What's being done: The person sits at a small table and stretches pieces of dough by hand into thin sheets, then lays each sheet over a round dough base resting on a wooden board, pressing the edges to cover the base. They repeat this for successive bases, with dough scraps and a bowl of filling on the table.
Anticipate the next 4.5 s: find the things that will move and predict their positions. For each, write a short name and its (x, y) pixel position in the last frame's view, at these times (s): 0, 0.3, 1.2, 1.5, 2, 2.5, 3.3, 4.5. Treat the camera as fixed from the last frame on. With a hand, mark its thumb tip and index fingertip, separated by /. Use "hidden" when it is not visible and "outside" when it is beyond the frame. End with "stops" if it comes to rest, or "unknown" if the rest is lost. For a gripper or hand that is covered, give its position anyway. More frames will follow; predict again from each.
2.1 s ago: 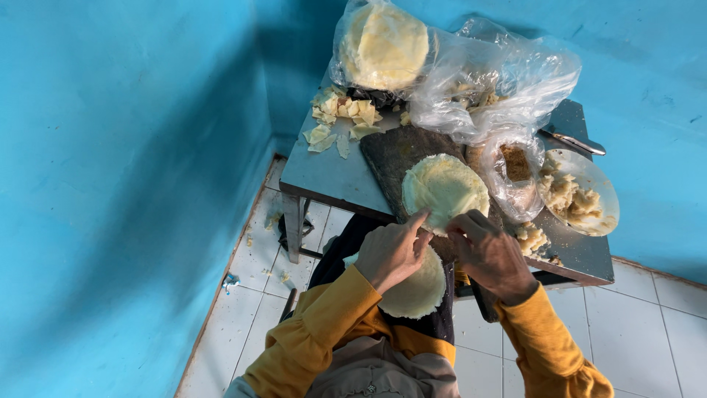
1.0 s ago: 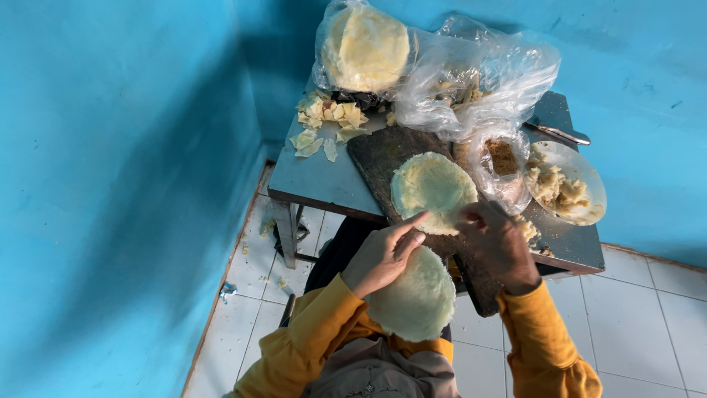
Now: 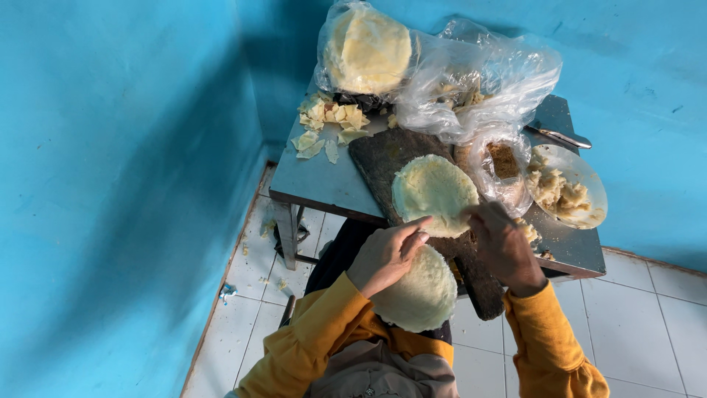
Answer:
small bunch of thin dough sheets: (414, 291) (430, 276) (426, 279) (425, 281) (429, 293) (425, 302) (422, 294) (425, 296)
left hand: (424, 235)/(428, 219) (405, 226)/(422, 221) (404, 275)/(418, 291) (414, 276)/(422, 298) (424, 290)/(427, 278) (423, 306)/(420, 287) (431, 323)/(418, 305) (427, 321)/(419, 299)
right hand: (474, 220)/(466, 212) (455, 273)/(447, 262) (441, 318)/(462, 292) (436, 309)/(442, 297) (467, 278)/(467, 273) (452, 291)/(440, 291) (440, 312)/(437, 300) (449, 315)/(440, 306)

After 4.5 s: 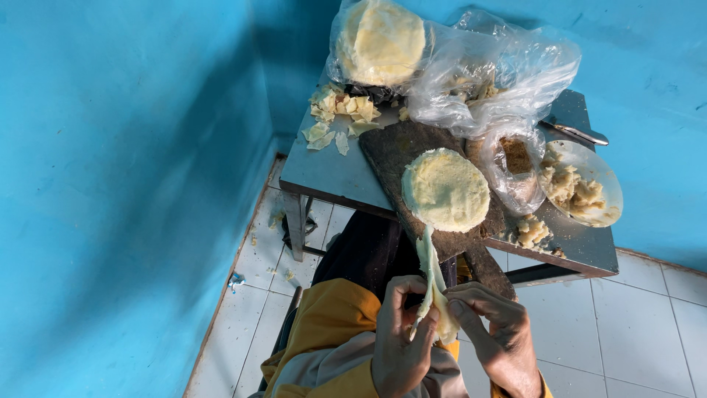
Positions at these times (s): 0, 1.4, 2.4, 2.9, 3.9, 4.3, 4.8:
small bunch of thin dough sheets: (432, 287) (422, 284) (402, 310) (410, 273) (460, 270) (442, 277) (430, 278)
thin round dough sheet: hidden (450, 272) (443, 187) stops
left hand: (433, 313)/(425, 290) (426, 293)/(424, 280) (418, 270)/(423, 242) (433, 239)/(428, 201) (430, 263)/(439, 257) (426, 263)/(434, 273) (426, 269)/(434, 262)
right hand: (455, 307)/(446, 298) (463, 276)/(462, 275) (469, 168)/(462, 159) (473, 185)/(478, 163) (508, 241)/(505, 237) (464, 293)/(486, 263) (463, 283)/(459, 275)

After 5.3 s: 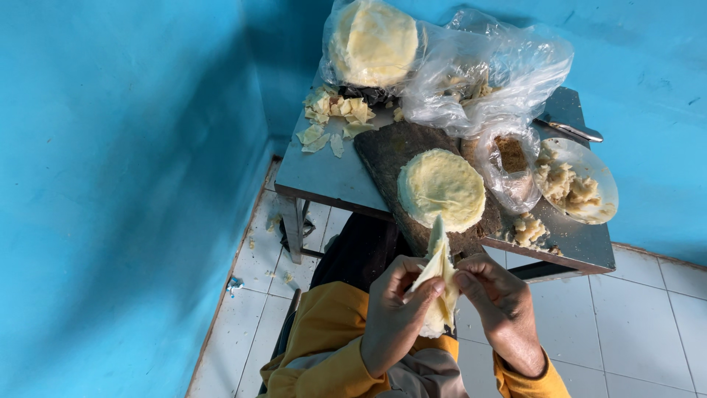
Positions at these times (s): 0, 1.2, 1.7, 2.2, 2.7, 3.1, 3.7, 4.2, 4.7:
small bunch of thin dough sheets: (436, 279) (422, 288) (355, 281) (362, 291) (381, 283) (413, 268) (423, 277) stops
thin round dough sheet: hidden (452, 271) (517, 259) (442, 185) stops
left hand: (440, 284)/(432, 274) (427, 296)/(425, 277) (319, 268)/(333, 258) (330, 270)/(344, 259) (353, 262)/(368, 252) (386, 261)/(400, 267) (412, 279)/(416, 284) (431, 293)/(425, 274) (429, 289)/(425, 270)
right hand: (462, 280)/(455, 276) (461, 277)/(457, 272) (542, 235)/(532, 223) (471, 167)/(469, 156) (469, 187)/(477, 164) (430, 308)/(440, 284) (452, 298)/(451, 284) (440, 296)/(443, 285) (451, 301)/(449, 297)

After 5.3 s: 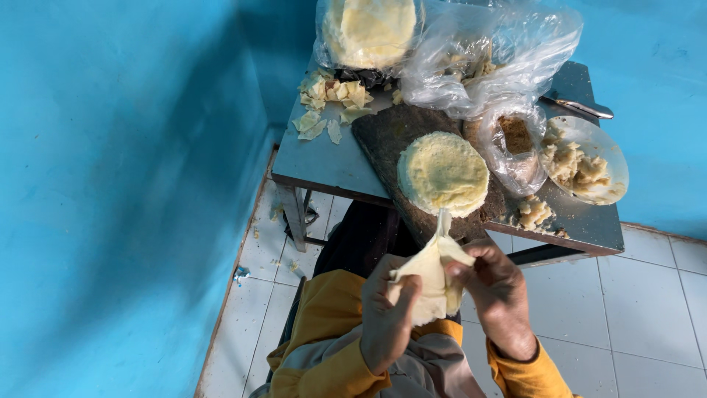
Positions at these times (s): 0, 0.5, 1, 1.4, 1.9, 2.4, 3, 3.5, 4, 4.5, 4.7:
small bunch of thin dough sheets: (422, 279) (391, 266) (373, 272) (360, 271) (373, 276) (382, 278) (410, 253) (421, 269) (402, 268) (365, 276) (363, 278)
thin round dough sheet: (454, 263) (474, 250) (461, 162) (442, 168) (444, 170) (439, 169) (436, 174) (436, 174) (436, 174) (436, 174) hidden
thin round dough sheet: hidden hidden hidden hidden hidden hidden hidden (442, 255) (479, 246) (471, 152) (442, 167)
left hand: (421, 277)/(422, 269) (371, 273)/(372, 254) (339, 263)/(344, 251) (339, 261)/(343, 249) (352, 263)/(356, 251) (363, 263)/(371, 251) (412, 265)/(420, 261) (419, 270)/(427, 264) (376, 271)/(380, 275) (331, 268)/(338, 267) (334, 268)/(340, 261)
right hand: (455, 270)/(461, 252) (509, 232)/(498, 222) (499, 141)/(498, 133) (467, 158)/(473, 143) (474, 173)/(477, 151) (418, 159)/(415, 152) (420, 288)/(433, 265) (443, 270)/(448, 245) (505, 215)/(506, 219) (505, 128)/(497, 124) (461, 144)/(458, 138)

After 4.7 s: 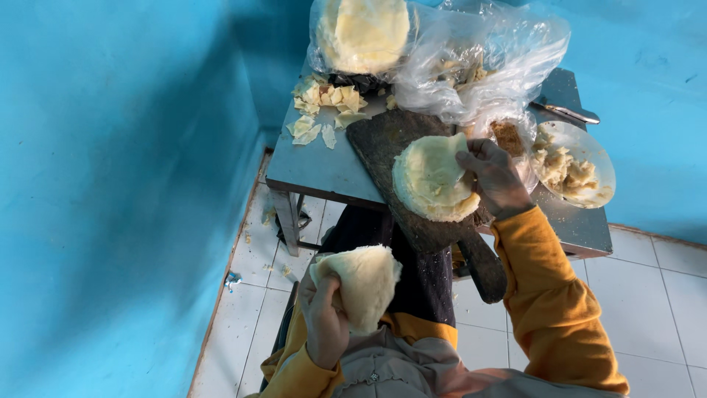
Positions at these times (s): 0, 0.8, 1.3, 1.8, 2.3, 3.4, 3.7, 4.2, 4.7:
small bunch of thin dough sheets: (360, 285) (381, 288) (385, 288) (384, 290) (385, 288) (414, 259) (418, 255) (426, 268) (413, 276)
left hand: (330, 275)/(337, 269) (360, 276)/(367, 276) (364, 275)/(373, 270) (368, 277)/(376, 276) (368, 275)/(376, 272) (392, 265)/(400, 276) (405, 273)/(417, 270) (421, 277)/(416, 244) (412, 276)/(417, 257)
right hand: (456, 151)/(453, 144) (436, 209)/(441, 206) (436, 192)/(436, 191) (427, 148)/(421, 143) (421, 151)/(419, 151) (412, 307)/(423, 277) (419, 301)/(432, 278) (443, 278)/(438, 280) (462, 259)/(443, 260)

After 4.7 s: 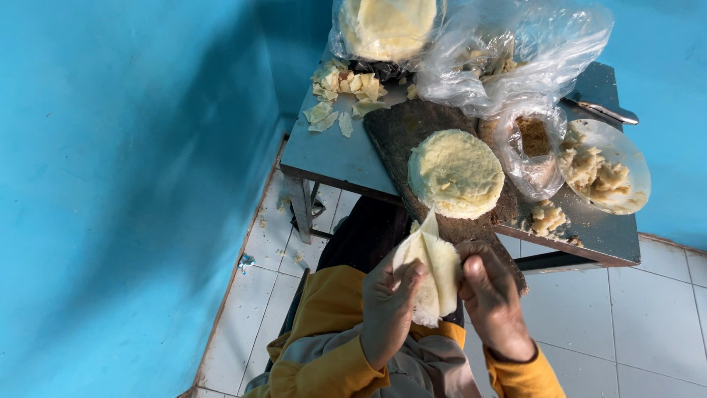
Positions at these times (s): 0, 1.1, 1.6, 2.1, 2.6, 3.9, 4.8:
small bunch of thin dough sheets: (421, 271) (346, 263) (361, 265) (381, 269) (432, 235) (426, 249) (428, 247)
thin round dough sheet: (445, 271) (525, 213) (455, 166) (462, 151) (493, 199) (453, 164) (455, 169)
left hand: (419, 271)/(426, 252) (330, 252)/(337, 240) (345, 251)/(354, 242) (365, 251)/(369, 237) (444, 222)/(439, 197) (442, 218)/(444, 187) (440, 222)/(432, 191)
right hand: (473, 257)/(453, 256) (529, 185)/(525, 177) (484, 155)/(481, 152) (495, 130)/(489, 129) (515, 168)/(501, 164) (475, 195)/(467, 179) (499, 162)/(491, 160)

